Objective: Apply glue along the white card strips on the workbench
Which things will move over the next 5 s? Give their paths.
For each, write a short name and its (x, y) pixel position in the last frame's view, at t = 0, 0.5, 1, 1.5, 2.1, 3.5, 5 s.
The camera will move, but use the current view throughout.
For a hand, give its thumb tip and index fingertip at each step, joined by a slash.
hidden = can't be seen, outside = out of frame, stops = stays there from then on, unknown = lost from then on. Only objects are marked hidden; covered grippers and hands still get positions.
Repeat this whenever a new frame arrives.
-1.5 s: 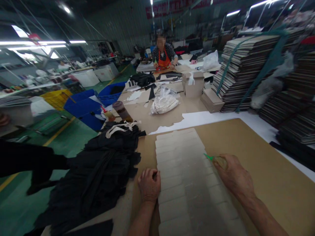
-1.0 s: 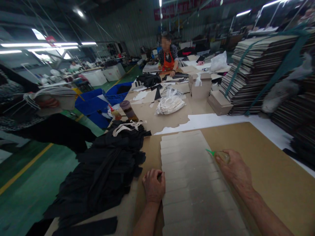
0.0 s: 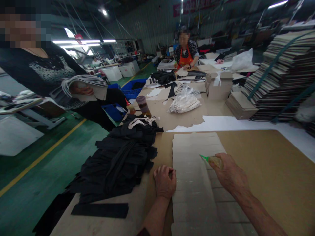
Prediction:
glue bottle with green nozzle: (215, 162) (204, 161) (188, 163) (186, 164) (207, 162) (219, 155) (208, 153)
left hand: (173, 171)/(173, 172) (173, 171)/(173, 172) (174, 172)/(173, 173) (174, 172)/(173, 173) (170, 165)/(172, 168) (170, 163)/(171, 164) (172, 163)/(172, 164)
right hand: (212, 161)/(215, 158) (201, 160)/(204, 157) (189, 162)/(190, 159) (187, 163)/(187, 160) (204, 161)/(207, 158) (219, 153)/(220, 150) (208, 151)/(210, 149)

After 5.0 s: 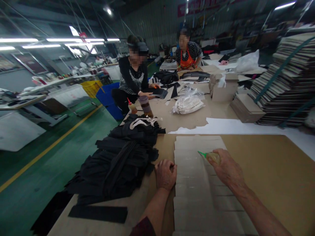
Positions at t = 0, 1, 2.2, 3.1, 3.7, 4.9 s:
glue bottle with green nozzle: (212, 157) (195, 157) (187, 148) (193, 147) (200, 146) (210, 147)
right hand: (212, 156)/(215, 153) (192, 157)/(195, 154) (187, 147)/(190, 144) (193, 146)/(195, 144) (198, 146)/(200, 144) (210, 146)/(212, 143)

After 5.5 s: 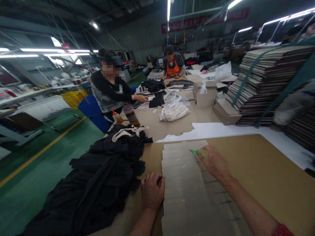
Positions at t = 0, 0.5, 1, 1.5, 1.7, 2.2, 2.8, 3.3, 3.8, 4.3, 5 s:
glue bottle with green nozzle: (202, 153) (213, 152) (204, 154) (216, 145) (214, 144) (204, 144) (193, 144) (182, 145) (174, 146) (188, 145) (177, 147)
right hand: (202, 153)/(204, 150) (212, 151)/(214, 149) (204, 153)/(206, 149) (213, 144)/(216, 143) (211, 143)/(214, 142) (202, 143)/(204, 141) (190, 144)/(193, 141) (180, 145)/(183, 142) (172, 147)/(175, 143) (185, 145)/(188, 141) (176, 147)/(178, 144)

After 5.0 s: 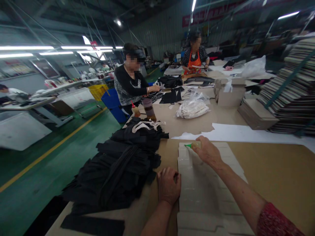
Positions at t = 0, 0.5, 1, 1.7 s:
glue bottle with green nozzle: (196, 145) (219, 145) (213, 144) (244, 146)
right hand: (194, 145)/(197, 142) (215, 144)/(218, 142) (213, 144)/(215, 141) (239, 146)/(243, 144)

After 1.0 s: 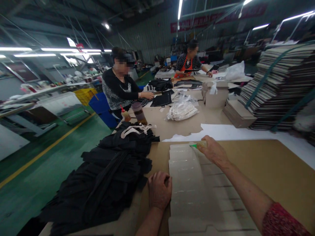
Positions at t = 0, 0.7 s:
glue bottle with green nozzle: (201, 145) (229, 145)
right hand: (201, 145)/(204, 142) (225, 145)/(228, 143)

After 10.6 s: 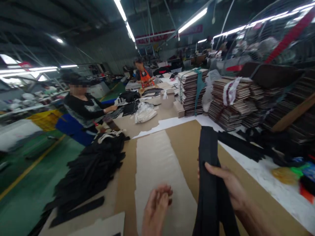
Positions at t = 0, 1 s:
bundle of black fabric strips: (211, 184) outside
right hand: (204, 163)/(201, 164) (77, 227)/(85, 226)

